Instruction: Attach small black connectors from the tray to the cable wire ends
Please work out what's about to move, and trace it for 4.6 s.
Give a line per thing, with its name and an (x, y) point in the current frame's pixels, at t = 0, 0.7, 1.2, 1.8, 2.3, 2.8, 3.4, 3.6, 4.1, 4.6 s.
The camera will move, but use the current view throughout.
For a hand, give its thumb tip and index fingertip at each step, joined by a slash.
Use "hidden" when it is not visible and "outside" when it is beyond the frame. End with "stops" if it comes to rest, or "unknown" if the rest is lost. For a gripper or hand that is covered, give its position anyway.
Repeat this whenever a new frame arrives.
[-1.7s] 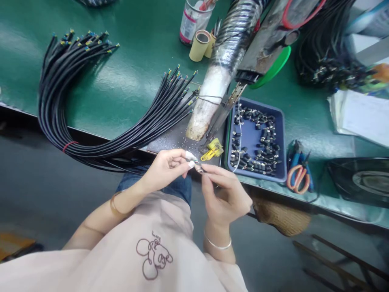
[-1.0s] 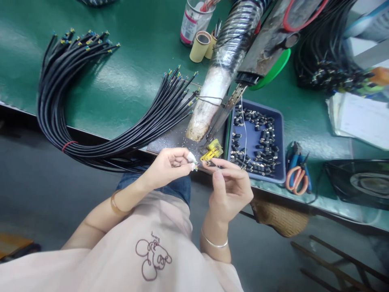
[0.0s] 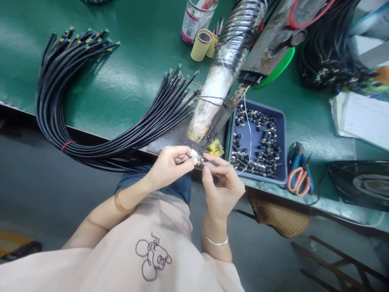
small black connector: (204, 161) (206, 153) (206, 152) (205, 158) (205, 159) (202, 162) (203, 158) stops
left hand: (198, 163)/(193, 166) (200, 154)/(196, 158) (202, 153)/(197, 157) (199, 162)/(197, 159) (201, 164)/(194, 167) (201, 164)/(191, 170) (197, 161)/(191, 168) (197, 157)/(191, 165) (198, 151)/(194, 160) (200, 156)/(194, 164)
right hand: (203, 167)/(204, 172) (204, 159)/(205, 164) (203, 162)/(203, 165) (206, 163)/(209, 163) (204, 162)/(205, 166) (201, 164)/(202, 169) (205, 162)/(205, 166) (203, 159)/(203, 163) (204, 156)/(204, 160) (202, 160)/(202, 166)

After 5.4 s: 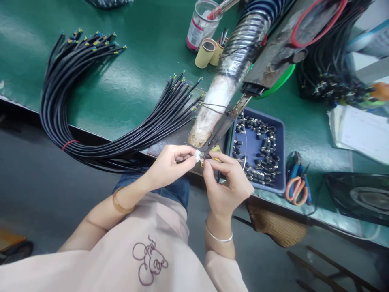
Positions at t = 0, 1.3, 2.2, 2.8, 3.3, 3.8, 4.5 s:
single black cable: (181, 159) (182, 163) (185, 156) (184, 157) (184, 159) (186, 171) (178, 170)
small black connector: (206, 157) (205, 165) (207, 157) (206, 157) (204, 159) (205, 170) (204, 170)
left hand: (199, 158)/(198, 166) (194, 167)/(193, 174) (200, 159)/(203, 166) (199, 160)/(203, 164) (197, 160)/(200, 166) (198, 172)/(199, 177) (196, 171)/(196, 175)
right hand: (205, 161)/(205, 164) (239, 178)/(245, 179) (204, 162)/(207, 165) (205, 161)/(204, 164) (202, 165)/(202, 169) (214, 168)/(212, 170) (205, 168)/(200, 167)

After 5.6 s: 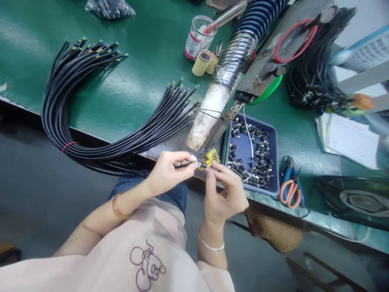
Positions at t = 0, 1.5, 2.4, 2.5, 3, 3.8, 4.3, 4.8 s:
small black connector: (204, 166) (203, 162) (205, 165) (206, 167) (200, 173) (198, 169) (199, 167) (199, 171)
left hand: (196, 165)/(193, 171) (196, 163)/(192, 168) (198, 167)/(192, 176) (198, 170)/(194, 175) (199, 174)/(191, 179) (194, 171)/(188, 174) (193, 169)/(188, 172) (195, 175)/(190, 178)
right hand: (207, 171)/(210, 173) (202, 166)/(203, 170) (205, 169)/(206, 173) (206, 169)/(208, 173) (203, 173)/(202, 176) (200, 178)/(195, 168) (203, 177)/(198, 166) (204, 174)/(197, 169)

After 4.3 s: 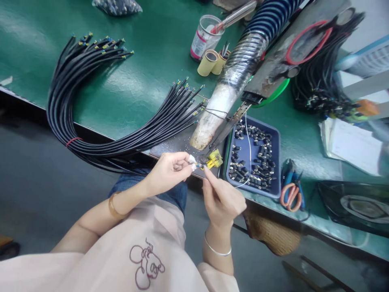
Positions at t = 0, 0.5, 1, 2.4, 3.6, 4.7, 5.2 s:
single black cable: (181, 165) (181, 171) (181, 171) (184, 160) (179, 165) (184, 161) (185, 158)
small black connector: (202, 167) (201, 171) (201, 170) (206, 159) (204, 166) (207, 162) (208, 158)
left hand: (196, 169)/(191, 171) (198, 175)/(193, 177) (196, 173)/(190, 175) (201, 161)/(196, 164) (199, 170)/(196, 172) (200, 166)/(194, 167) (201, 161)/(196, 164)
right hand: (205, 177)/(201, 165) (206, 174)/(200, 168) (201, 171)/(199, 171) (205, 164)/(206, 168) (205, 181)/(204, 184) (222, 172)/(227, 172) (207, 164)/(208, 167)

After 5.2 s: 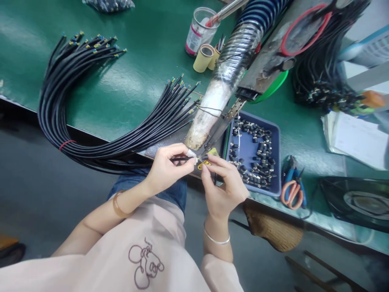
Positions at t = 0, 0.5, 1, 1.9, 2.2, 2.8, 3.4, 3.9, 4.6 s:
single black cable: (180, 159) (181, 160) (181, 161) (181, 161) (181, 161) (183, 164) (182, 162) (183, 164) (182, 170)
small black connector: (204, 158) (204, 159) (204, 159) (204, 160) (204, 160) (205, 161) (204, 158) (205, 162) (202, 169)
left hand: (196, 161)/(192, 165) (197, 162)/(191, 165) (198, 163)/(192, 165) (197, 162)/(193, 164) (196, 161)/(194, 163) (197, 165)/(194, 167) (197, 162)/(195, 164) (198, 165)/(195, 171) (197, 171)/(193, 178)

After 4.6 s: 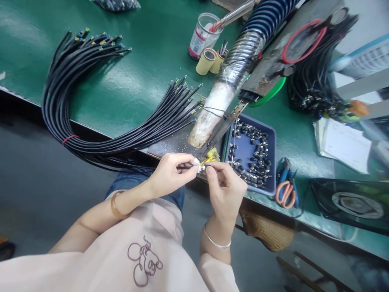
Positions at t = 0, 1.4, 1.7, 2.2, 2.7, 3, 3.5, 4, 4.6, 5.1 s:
single black cable: (184, 167) (179, 170) (180, 170) (181, 164) (184, 161) stops
small black connector: (204, 167) (204, 170) (199, 171) (202, 163) (204, 158) stops
left hand: (199, 168)/(195, 175) (193, 172)/(191, 177) (196, 171)/(192, 175) (197, 168)/(191, 168) (198, 163)/(195, 165) (200, 163)/(197, 165) (199, 161)/(198, 165) (197, 163)/(195, 168) (200, 161)/(194, 164) (201, 164)/(197, 163)
right hand: (207, 166)/(203, 167) (205, 171)/(204, 168) (205, 170)/(202, 172) (237, 180)/(246, 177) (202, 166)/(204, 171) stops

